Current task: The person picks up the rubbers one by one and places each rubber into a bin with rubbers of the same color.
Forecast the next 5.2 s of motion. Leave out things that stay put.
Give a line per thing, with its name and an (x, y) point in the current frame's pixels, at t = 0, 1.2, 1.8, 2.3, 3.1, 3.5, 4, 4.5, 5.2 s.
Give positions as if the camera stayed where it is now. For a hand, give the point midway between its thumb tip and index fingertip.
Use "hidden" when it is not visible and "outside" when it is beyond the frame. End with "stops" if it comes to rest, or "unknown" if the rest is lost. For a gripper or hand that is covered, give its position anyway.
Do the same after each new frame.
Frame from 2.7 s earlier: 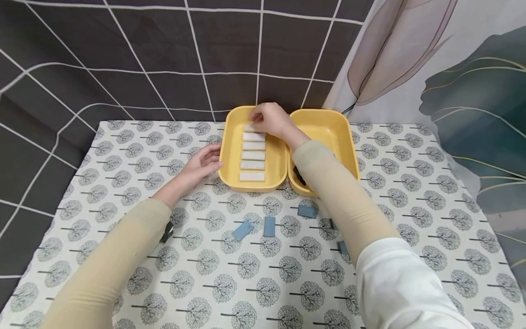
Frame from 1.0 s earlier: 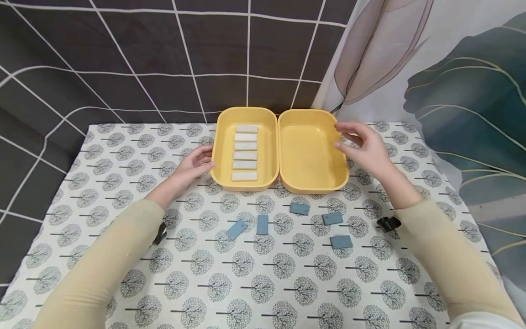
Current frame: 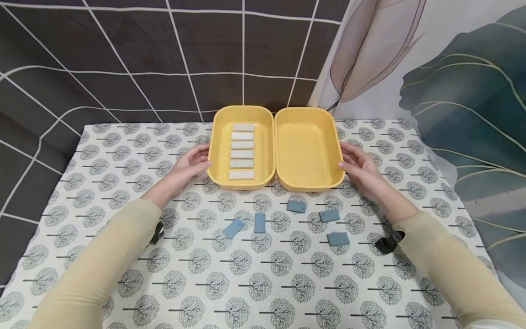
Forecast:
blue rectangular eraser: (233, 228) (233, 228) (233, 228) (233, 228) (235, 226) (235, 226) (237, 228) (239, 230) (255, 211)
left hand: (213, 154) (207, 171) (215, 198) (228, 213) (240, 224) (240, 226) (243, 229) (244, 231) (258, 210)

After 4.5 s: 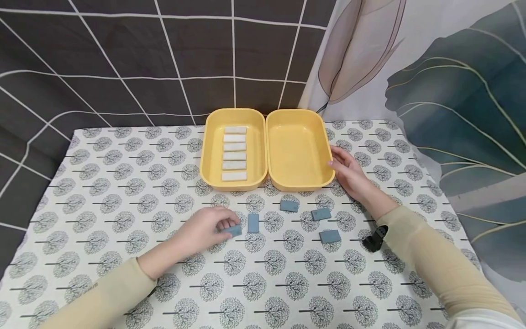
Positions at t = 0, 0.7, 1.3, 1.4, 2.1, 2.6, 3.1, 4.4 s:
blue rectangular eraser: (233, 230) (248, 211) (263, 185) (268, 182) (293, 170) (296, 170) (296, 175) (294, 178)
left hand: (238, 231) (251, 210) (269, 183) (273, 180) (299, 167) (302, 168) (305, 173) (300, 175)

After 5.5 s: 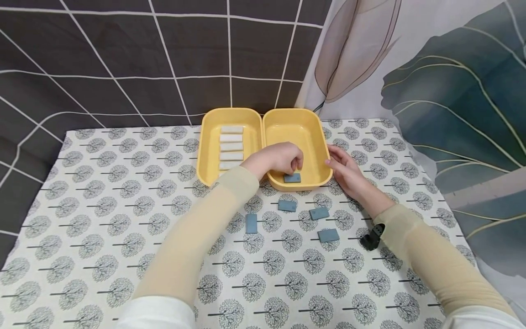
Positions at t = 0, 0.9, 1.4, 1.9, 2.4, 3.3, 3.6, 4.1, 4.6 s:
left hand: (298, 170) (297, 179) (285, 189) (271, 208) (262, 220) (256, 224) (254, 225) (246, 231) (252, 220)

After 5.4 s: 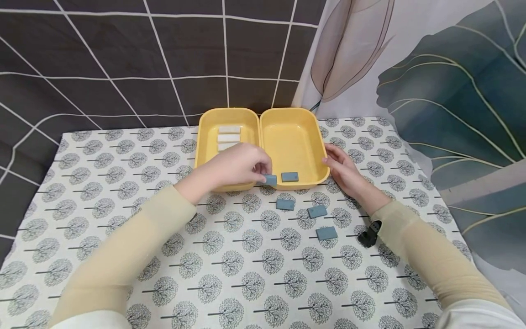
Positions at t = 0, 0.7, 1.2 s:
blue rectangular eraser: (269, 180) (274, 163) (281, 153)
left hand: (270, 180) (275, 163) (283, 152)

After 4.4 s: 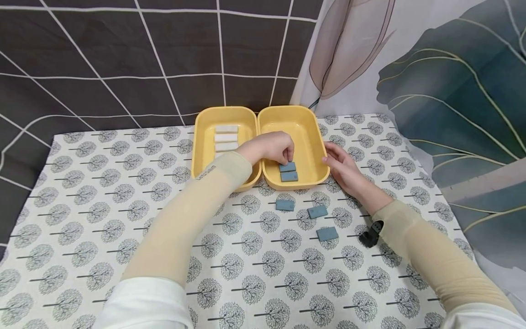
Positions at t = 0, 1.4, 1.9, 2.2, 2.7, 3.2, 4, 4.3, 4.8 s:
left hand: (291, 163) (296, 155) (295, 164) (299, 175) (298, 194) (294, 211) stops

